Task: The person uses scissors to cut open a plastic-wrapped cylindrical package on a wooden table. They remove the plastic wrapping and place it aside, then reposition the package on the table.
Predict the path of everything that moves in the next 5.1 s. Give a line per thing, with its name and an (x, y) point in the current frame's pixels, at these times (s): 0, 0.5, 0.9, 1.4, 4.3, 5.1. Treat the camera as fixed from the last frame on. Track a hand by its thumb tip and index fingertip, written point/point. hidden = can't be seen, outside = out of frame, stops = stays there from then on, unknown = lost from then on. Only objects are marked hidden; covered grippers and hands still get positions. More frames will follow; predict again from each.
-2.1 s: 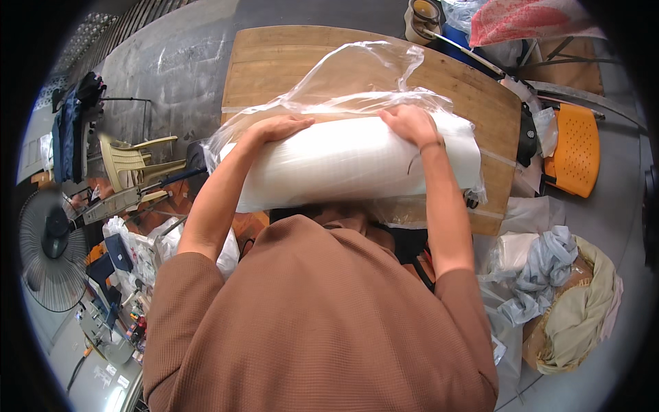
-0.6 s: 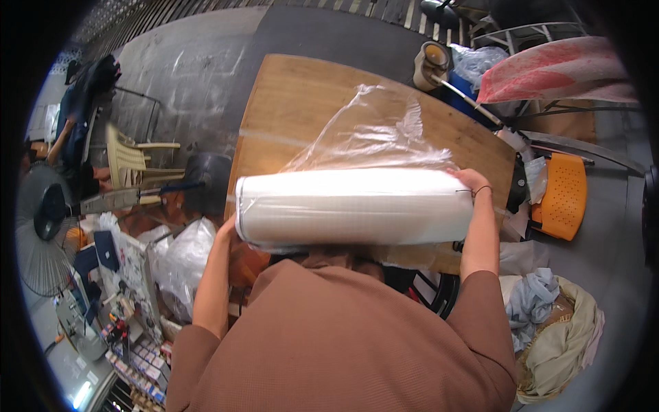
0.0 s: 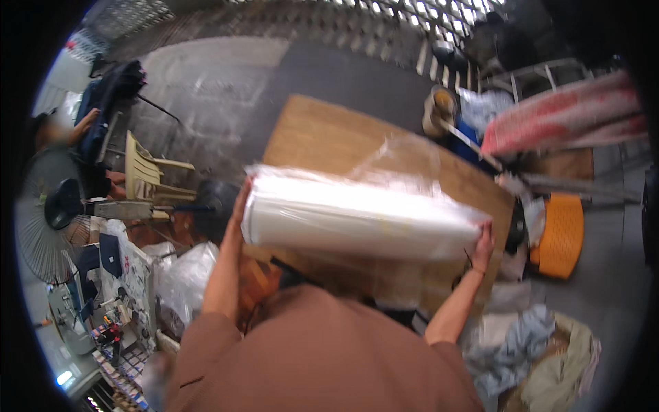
large white roll: (360, 216) (358, 244) stops
large clear plastic wrapping sheet: (381, 180) (370, 205) (395, 205) (434, 146) (331, 258) (165, 305)
left hand: (246, 187)/(260, 183) (279, 152)/(273, 155) (322, 204)/(317, 203) (375, 203)/(377, 197) (333, 299)/(333, 282) (174, 308)/(173, 295)
right hand: (486, 219)/(476, 225) (468, 216)/(467, 231) (456, 234)/(458, 236) (391, 144)/(388, 152) (354, 243)/(348, 213) (184, 333)/(166, 307)

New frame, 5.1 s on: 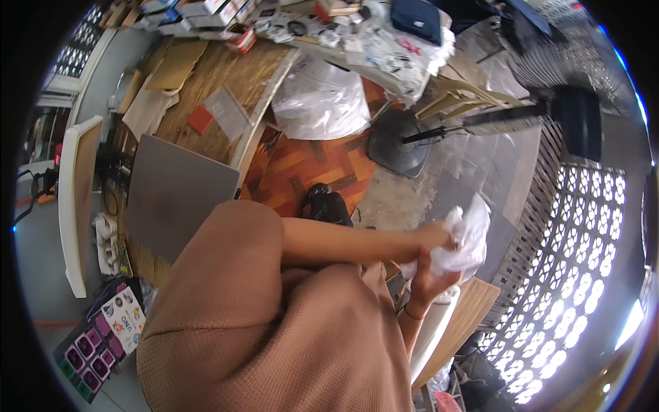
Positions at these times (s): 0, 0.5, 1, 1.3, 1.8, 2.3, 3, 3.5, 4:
large clear plastic wrapping sheet: (461, 239) (432, 174) (433, 193) (422, 194) (399, 143) (350, 85) (331, 105) hidden hidden
large stuffed translucent plastic bag: (319, 100) (319, 100) (319, 100) (319, 100) (319, 100) (327, 108) (344, 140) (337, 147) (331, 120)
left hand: (454, 250)/(463, 248) (332, 83)/(359, 106) (307, 151)/(313, 161) (286, 196)/(291, 199) (278, 188)/(280, 187) (286, 103)/(281, 110) (321, 142)/(316, 141) (313, 134)/(318, 137) (316, 129)/(314, 137)
right hand: (423, 252)/(460, 241) (453, 176)/(450, 166) (460, 196)/(456, 187) (447, 193)/(447, 188) (415, 132)/(412, 130) (355, 75)/(354, 76) (315, 120)/(315, 117) (311, 95)/(320, 92) (328, 109)/(327, 98)

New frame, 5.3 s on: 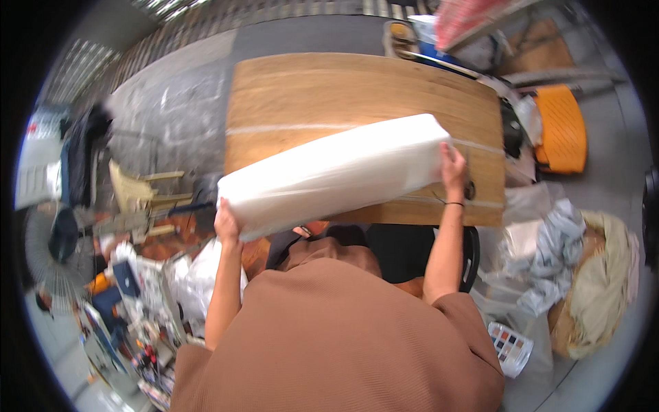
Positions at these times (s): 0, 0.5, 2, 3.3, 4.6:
large white roll: (335, 175) (329, 162) (286, 159) (284, 155) (274, 160)
thin translucent inner plastic wrap: (335, 175) (332, 169) (312, 163) (314, 165) (310, 171)
left hand: (221, 196)/(233, 197) (214, 159)/(226, 161) (224, 138)/(226, 132) (244, 134)/(246, 132) (234, 156)/(236, 156)
right hand: (442, 145)/(444, 149) (459, 174)/(449, 170) (443, 187)/(460, 187) (392, 167)/(400, 156) (391, 175)/(398, 162)

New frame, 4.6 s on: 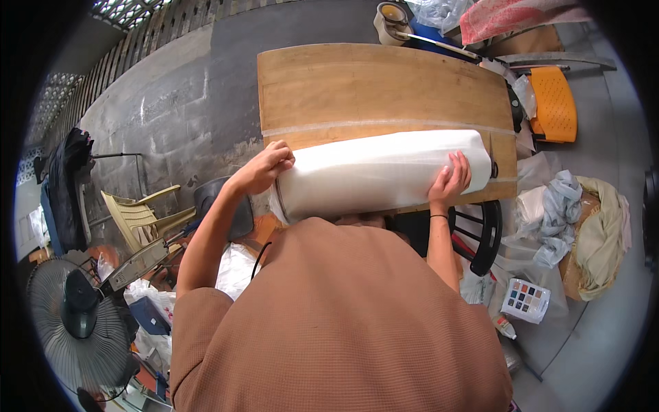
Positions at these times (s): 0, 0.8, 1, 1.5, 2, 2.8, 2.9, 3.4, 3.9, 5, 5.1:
thin translucent inner plastic wrap: (379, 172) (362, 176) (362, 175) (313, 184) (291, 199) (307, 202) (309, 199) (315, 199) (359, 178) (378, 190) (378, 186)
left hand: (288, 165)/(288, 165) (242, 198)/(245, 205) (262, 197)/(263, 202) (289, 226)/(282, 223) (296, 232)/(287, 225) (302, 225)/(292, 224) (302, 226)/(292, 224) (297, 234)/(287, 234) (315, 224)/(300, 219) (351, 210)/(339, 193) (360, 198)/(348, 186)
right hand: (447, 167)/(451, 155) (439, 136)/(446, 137) (440, 136)/(447, 136) (312, 178)/(301, 164) (295, 199)/(279, 184) (306, 185)/(295, 168) (308, 183)/(298, 165) (294, 176)/(290, 162) (317, 203)/(298, 207) (319, 166)/(323, 165) (315, 168)/(321, 166)

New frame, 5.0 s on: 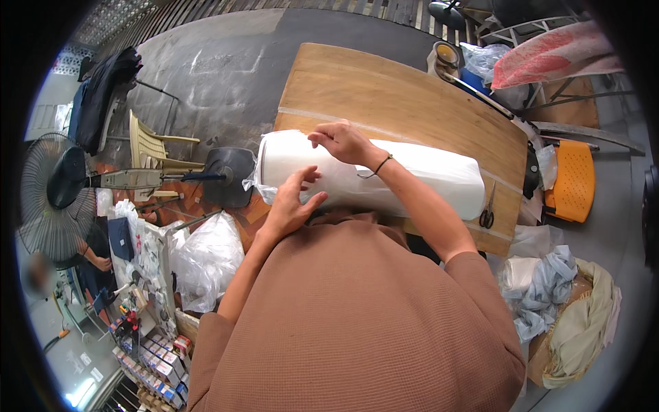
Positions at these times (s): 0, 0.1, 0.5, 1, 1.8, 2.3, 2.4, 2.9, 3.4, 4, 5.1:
large white roll: (371, 175) (371, 175) (371, 175) (371, 175) (371, 175) (371, 175) (371, 175) (371, 175) (371, 175) (383, 168) (385, 171)
thin translucent inner plastic wrap: (355, 183) (357, 181) (380, 184) (351, 179) (396, 173) (429, 178) (425, 186) (423, 208) (421, 201) (452, 186) (398, 157)
left hand: (323, 192)/(319, 174) (336, 184)/(331, 173) (338, 178)/(334, 190) (342, 195)/(333, 208) (379, 226)/(361, 230) (385, 228)/(375, 225) (382, 215)/(374, 213) (375, 226)/(364, 226) (406, 210)/(415, 201) (449, 200)/(471, 188) (455, 203)/(473, 182)
right hand: (309, 141)/(314, 144) (304, 142)/(312, 144) (323, 173)/(340, 176) (328, 141)/(352, 146) (380, 105)/(399, 122) (393, 165)/(394, 164) (378, 201)/(382, 199) (444, 207)/(451, 211) (425, 201)/(440, 212) (434, 222)/(445, 225) (469, 157)/(468, 159)

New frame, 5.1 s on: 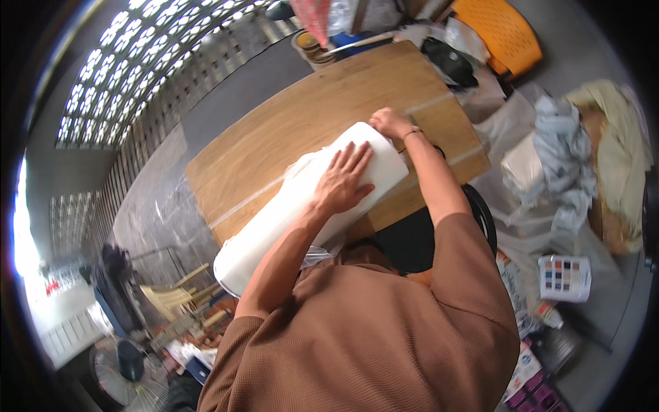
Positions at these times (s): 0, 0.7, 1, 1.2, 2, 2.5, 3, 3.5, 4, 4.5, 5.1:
large white roll: (309, 204) (304, 219) (295, 215) (295, 231) (142, 291) (293, 255) (290, 252) (261, 224) (232, 236) (207, 232) (207, 232)
thin translucent inner plastic wrap: (314, 180) (305, 226) (308, 223) (313, 234) (206, 258) (317, 227) (317, 221) (282, 211) (264, 180) (270, 166) (315, 246)
left hand: (371, 185)/(370, 151) (228, 274)/(241, 283) (232, 251)/(247, 259) (237, 262)/(249, 271) (111, 290)/(120, 276) (232, 273)/(243, 278) (235, 273)/(248, 271) (200, 230)/(214, 232) (218, 211)/(203, 206) (202, 179)/(205, 186) (285, 272)/(283, 278)
right hand: (370, 120)/(374, 119) (380, 137)/(382, 143) (379, 130)/(389, 139) (391, 136)/(396, 145) (478, 7)/(451, 1) (410, 157)/(411, 166) (418, 173)/(415, 175) (397, 98)/(389, 114) (374, 105)/(373, 99) (346, 91)/(355, 99) (350, 207)/(354, 207)

